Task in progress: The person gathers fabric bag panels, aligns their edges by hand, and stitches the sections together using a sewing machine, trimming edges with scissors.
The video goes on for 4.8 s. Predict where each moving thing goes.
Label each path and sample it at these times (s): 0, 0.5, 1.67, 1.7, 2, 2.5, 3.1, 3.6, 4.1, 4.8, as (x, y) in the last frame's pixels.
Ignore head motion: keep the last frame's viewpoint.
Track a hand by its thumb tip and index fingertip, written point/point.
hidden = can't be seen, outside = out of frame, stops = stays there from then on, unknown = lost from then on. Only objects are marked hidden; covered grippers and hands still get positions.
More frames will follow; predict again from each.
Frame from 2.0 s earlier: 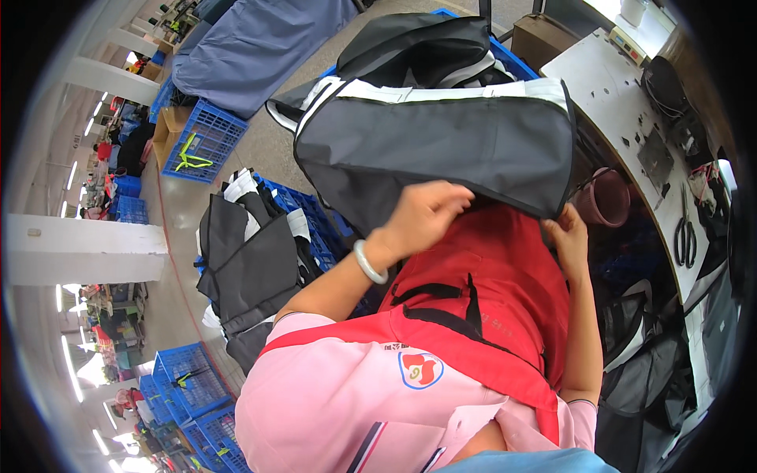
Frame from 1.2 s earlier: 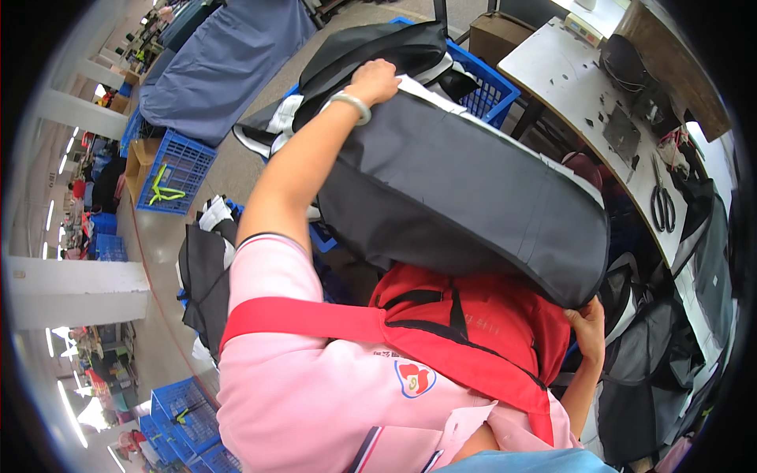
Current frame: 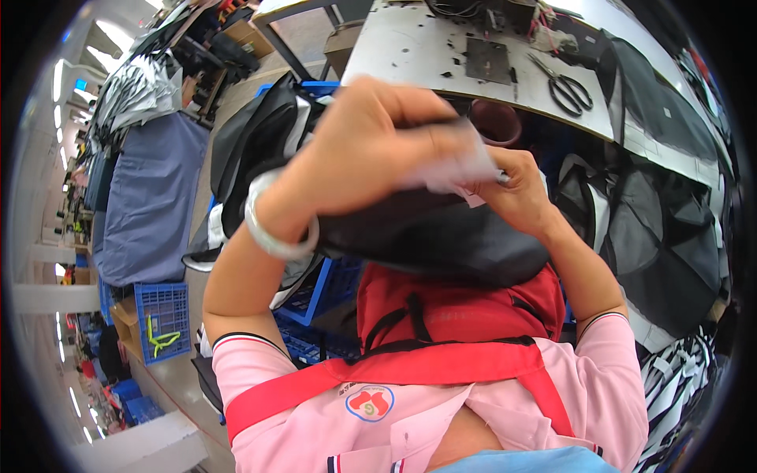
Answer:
black, grey and white fabric bag: (432, 231) (484, 193) (461, 194) (462, 193) (452, 160) (441, 156) (453, 197) (414, 237) (439, 234) (468, 207)
black-handled scissors: (563, 86) (559, 84) (515, 134) (525, 138) (558, 78) (557, 73) (567, 78) stops
left hand: (456, 149)/(452, 144) (486, 104)/(484, 103) (481, 89)/(479, 88) (480, 86)/(478, 85) (483, 43)/(476, 39) (481, 30)/(473, 26) (441, 245)/(453, 238) (365, 249)/(361, 273) (365, 131)/(359, 130) (478, 76)/(474, 77)
right hand: (463, 196)/(455, 174) (579, 105)/(578, 89) (513, 156)/(512, 154) (515, 149)/(513, 148) (563, 87)/(566, 82) (564, 85)/(565, 81) (520, 155)/(515, 145) (490, 218)/(478, 205) (516, 289)/(492, 263) (480, 81)/(475, 88)

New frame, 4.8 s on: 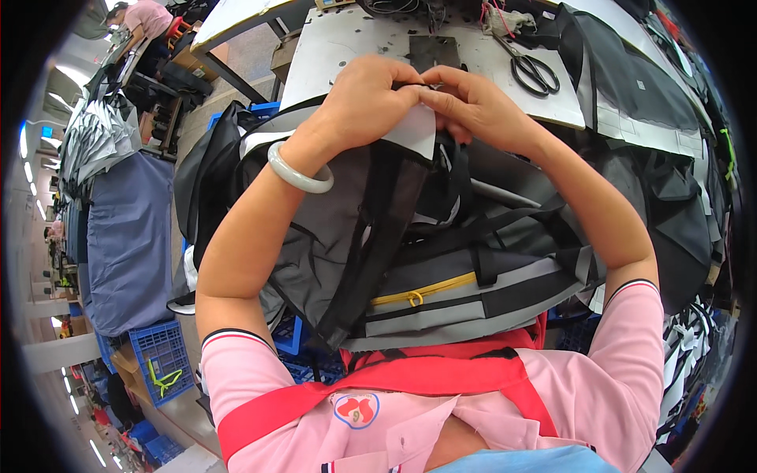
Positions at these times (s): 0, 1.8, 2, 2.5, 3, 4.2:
black, grey and white fabric bag: (426, 242) (426, 207) (441, 216) (439, 236) (431, 247) (433, 228)
left hand: (421, 90)/(418, 90) (413, 28)/(416, 30) (443, 134)/(444, 99) (443, 183)/(441, 186) (418, 194)/(420, 200) (443, 64)/(444, 71)
right hand: (423, 97)/(420, 103) (478, 45)/(473, 47) (467, 73)/(463, 82) (465, 126)/(451, 118) (451, 193)/(448, 176) (473, 77)/(486, 82)

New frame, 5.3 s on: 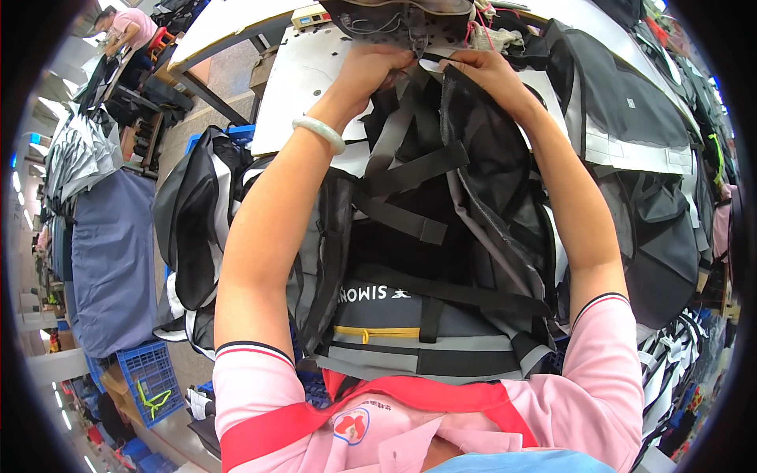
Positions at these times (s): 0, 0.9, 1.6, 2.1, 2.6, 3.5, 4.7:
black, grey and white fabric bag: (420, 260) (399, 268) (464, 252) (627, 257) (635, 266) (627, 248) (598, 237)
left hand: (406, 54)/(410, 59) (240, 193)/(257, 201) (275, 277)/(263, 244) (570, 232)/(606, 235) (634, 255)/(657, 238) (602, 219)/(624, 200) (598, 204)/(603, 193)
right hand: (442, 66)/(445, 74) (493, 263)/(495, 235) (619, 247)/(648, 203) (692, 260)/(712, 249) (685, 225)/(701, 206) (681, 201)/(682, 195) (611, 147)/(616, 135)

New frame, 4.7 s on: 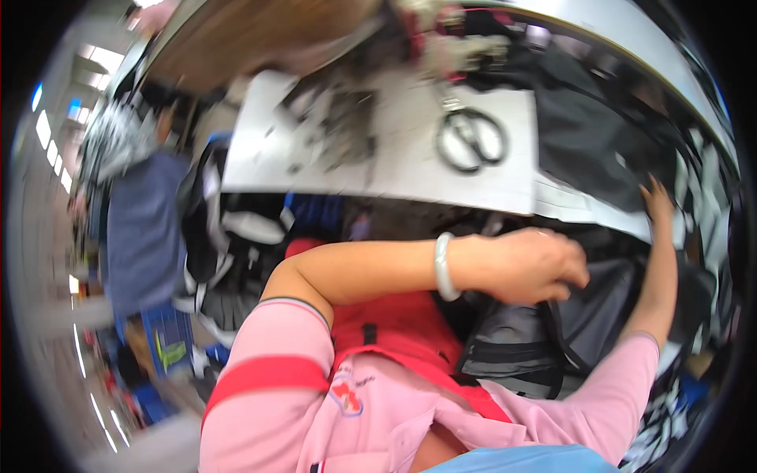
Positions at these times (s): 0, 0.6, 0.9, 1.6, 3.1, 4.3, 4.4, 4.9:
black, grey and white fabric bag: (219, 225) (219, 225) (219, 225) (206, 226) (214, 239) (177, 390) (176, 396) (172, 383)
left hand: (558, 289)/(574, 275) (392, 320)/(399, 309) (350, 302)/(357, 293) (218, 192)/(208, 187) (254, 183)/(256, 180) (115, 467)/(108, 452) outside/(107, 459) (84, 423)/(86, 418)
right hand: (644, 189)/(653, 174) (538, 304)/(539, 271) (555, 290)/(551, 262) (400, 318)/(396, 310) (385, 312)/(380, 299) (198, 289)/(160, 273) (161, 310)/(125, 299) (245, 357)/(259, 357)

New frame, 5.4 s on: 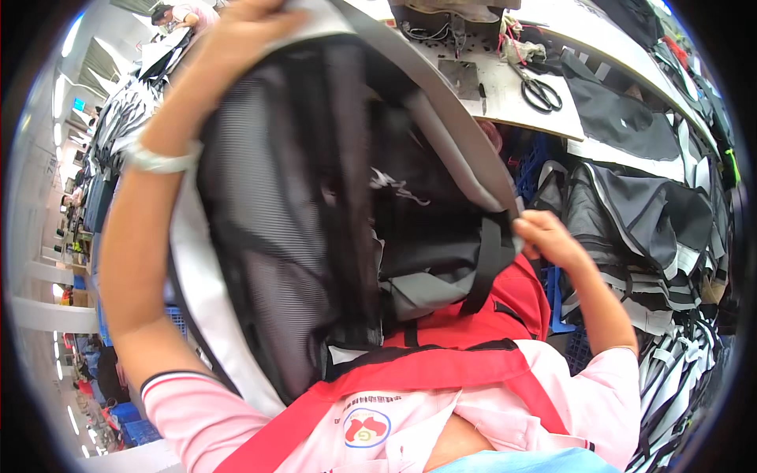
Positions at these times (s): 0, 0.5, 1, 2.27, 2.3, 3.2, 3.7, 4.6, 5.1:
black, grey and white fabric bag: (337, 213) (400, 211) (401, 197) (382, 181) (379, 182) (454, 196) (407, 186) (434, 199) (441, 191)
left hand: (301, 17)/(305, 3) (451, 80)/(442, 79) (457, 76)/(452, 78) (414, 61)/(405, 56) (410, 63)/(402, 56) (374, 216)/(381, 165) (362, 267)/(362, 257) (449, 151)/(440, 151) (448, 119)/(445, 118)
right hand: (516, 223)/(523, 239) (520, 138)/(513, 130) (469, 72)/(469, 77) (511, 107)/(505, 100) (511, 113)/(506, 106) (541, 194)/(533, 188) (542, 193)/(536, 189) (554, 108)/(552, 93) (480, 120)/(486, 119)

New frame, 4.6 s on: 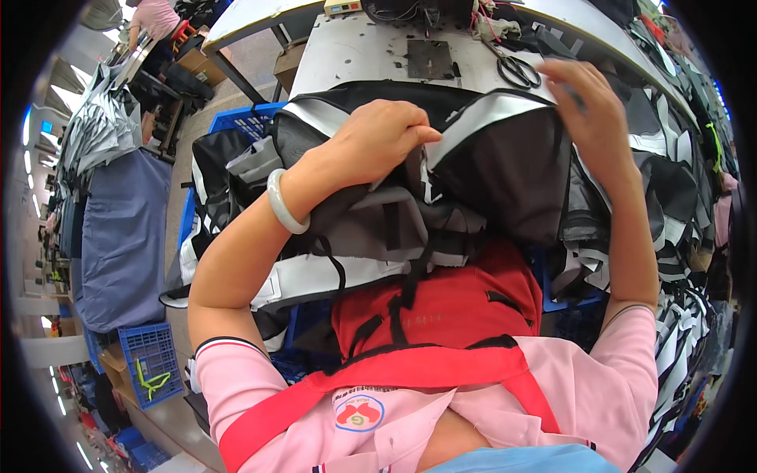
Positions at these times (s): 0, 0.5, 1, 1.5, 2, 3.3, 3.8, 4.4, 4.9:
black, grey and white fabric bag: (420, 189) (425, 180) (425, 157) (428, 155) (417, 157) (459, 207) (476, 195) (458, 190) (454, 217)
left hand: (435, 136)/(422, 136) (429, 101)/(424, 99) (432, 48)/(425, 49) (425, 42)/(418, 41) (403, 25)/(400, 23) (449, 211)/(448, 195) (447, 228)/(455, 220) (443, 252)/(428, 248) (430, 255)/(425, 240)
right hand: (550, 88)/(547, 71) (464, 100)/(469, 99) (459, 54)/(466, 57) (451, 43)/(458, 49) (470, 32)/(470, 38) (684, 192)/(688, 168) (682, 165)/(681, 156) (601, 192)/(561, 140) (508, 229)/(512, 215)

